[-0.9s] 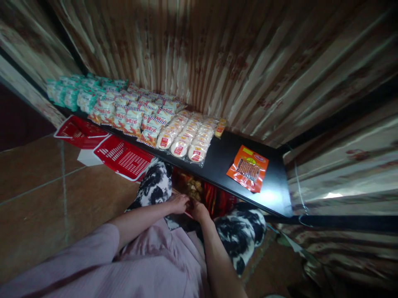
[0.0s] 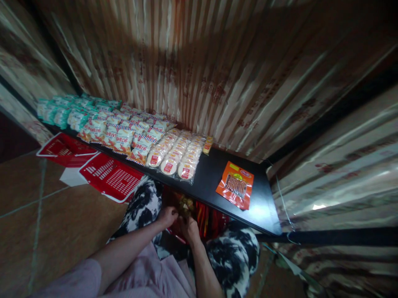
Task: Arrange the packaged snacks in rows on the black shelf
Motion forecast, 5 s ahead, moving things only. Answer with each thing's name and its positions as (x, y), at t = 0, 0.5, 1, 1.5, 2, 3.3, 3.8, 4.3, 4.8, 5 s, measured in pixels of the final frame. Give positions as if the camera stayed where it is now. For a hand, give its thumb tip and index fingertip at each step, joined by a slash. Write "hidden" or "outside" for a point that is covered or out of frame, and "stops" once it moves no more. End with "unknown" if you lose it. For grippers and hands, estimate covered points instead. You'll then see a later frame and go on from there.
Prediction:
small yellow-orange snack packet: hidden (180, 213) (180, 212) (183, 214) (184, 214) (187, 207) (182, 212) stops
left hand: (177, 215)/(178, 214) (176, 206)/(178, 209) (180, 206)/(179, 208) (181, 208)/(179, 211) (181, 204)/(180, 208) (186, 212)/(185, 218) (181, 208)/(183, 217) (178, 211)/(181, 211) (180, 211)/(181, 212) (182, 211)/(181, 211)
right hand: (182, 217)/(180, 217) (182, 213)/(181, 213) (186, 208)/(184, 206) (191, 208)/(189, 206) (193, 212)/(192, 209) (187, 215)/(187, 212) (187, 215)/(187, 212) (189, 215)/(188, 211) (187, 215)/(185, 211) (186, 215)/(184, 211)

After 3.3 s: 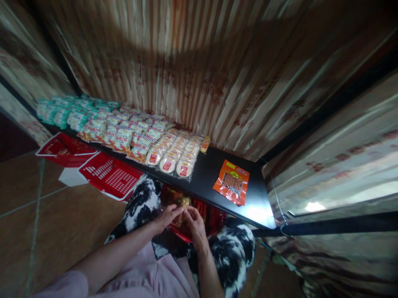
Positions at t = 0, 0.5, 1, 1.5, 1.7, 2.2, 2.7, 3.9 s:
small yellow-orange snack packet: (185, 204) (180, 208) (179, 209) (179, 210) (179, 210) (184, 207) (195, 207) (207, 173)
left hand: (184, 208)/(183, 214) (178, 205)/(181, 214) (176, 208)/(178, 208) (178, 208)/(178, 209) (180, 207)/(179, 208) (182, 207)/(180, 210) (186, 208)/(189, 209) (204, 182)/(207, 175)
right hand: (184, 210)/(184, 209) (185, 211)/(184, 209) (186, 211)/(185, 208) (184, 211)/(182, 208) (183, 211)/(181, 208) (181, 214)/(183, 208) (192, 212)/(190, 209) (206, 180)/(206, 175)

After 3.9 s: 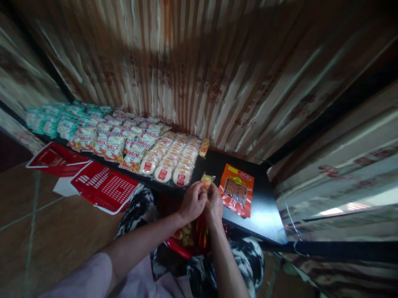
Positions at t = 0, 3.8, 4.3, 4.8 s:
small yellow-orange snack packet: (206, 181) hidden (202, 155) (202, 155)

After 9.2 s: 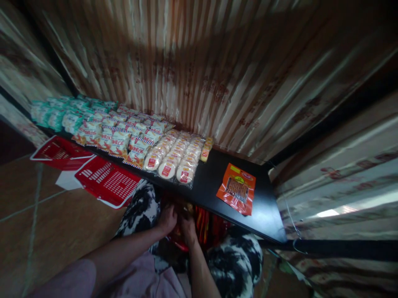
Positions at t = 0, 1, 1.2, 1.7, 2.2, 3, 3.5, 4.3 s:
small yellow-orange snack packet: hidden (180, 211) (179, 213) (181, 213) (183, 210) (177, 213) (179, 215) (188, 213)
left hand: (172, 213)/(176, 205) (176, 219)/(175, 204) (174, 217)/(173, 200) (173, 219)/(176, 207) (178, 220)/(177, 214) (173, 223)/(176, 222) (174, 226)/(179, 222) (178, 227)/(182, 216)
right hand: (179, 212)/(177, 209) (181, 218)/(183, 214) (182, 217)/(183, 212) (188, 212)/(186, 210) (181, 218)/(182, 213) (180, 220)/(181, 215) (180, 222)/(181, 219) (185, 222)/(185, 220)

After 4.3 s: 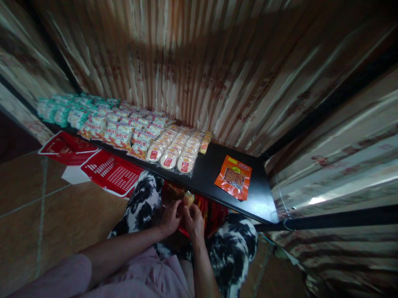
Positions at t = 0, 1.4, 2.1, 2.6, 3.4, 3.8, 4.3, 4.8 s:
small yellow-orange snack packet: (188, 199) (205, 170) (205, 159) (205, 153) (204, 151) stops
left hand: (180, 212)/(183, 203) (201, 179)/(204, 173) (206, 171)/(208, 164) (210, 164)/(211, 156) (208, 161)/(209, 155) stops
right hand: (186, 206)/(186, 206) (205, 176)/(206, 173) (206, 166)/(207, 161) unknown

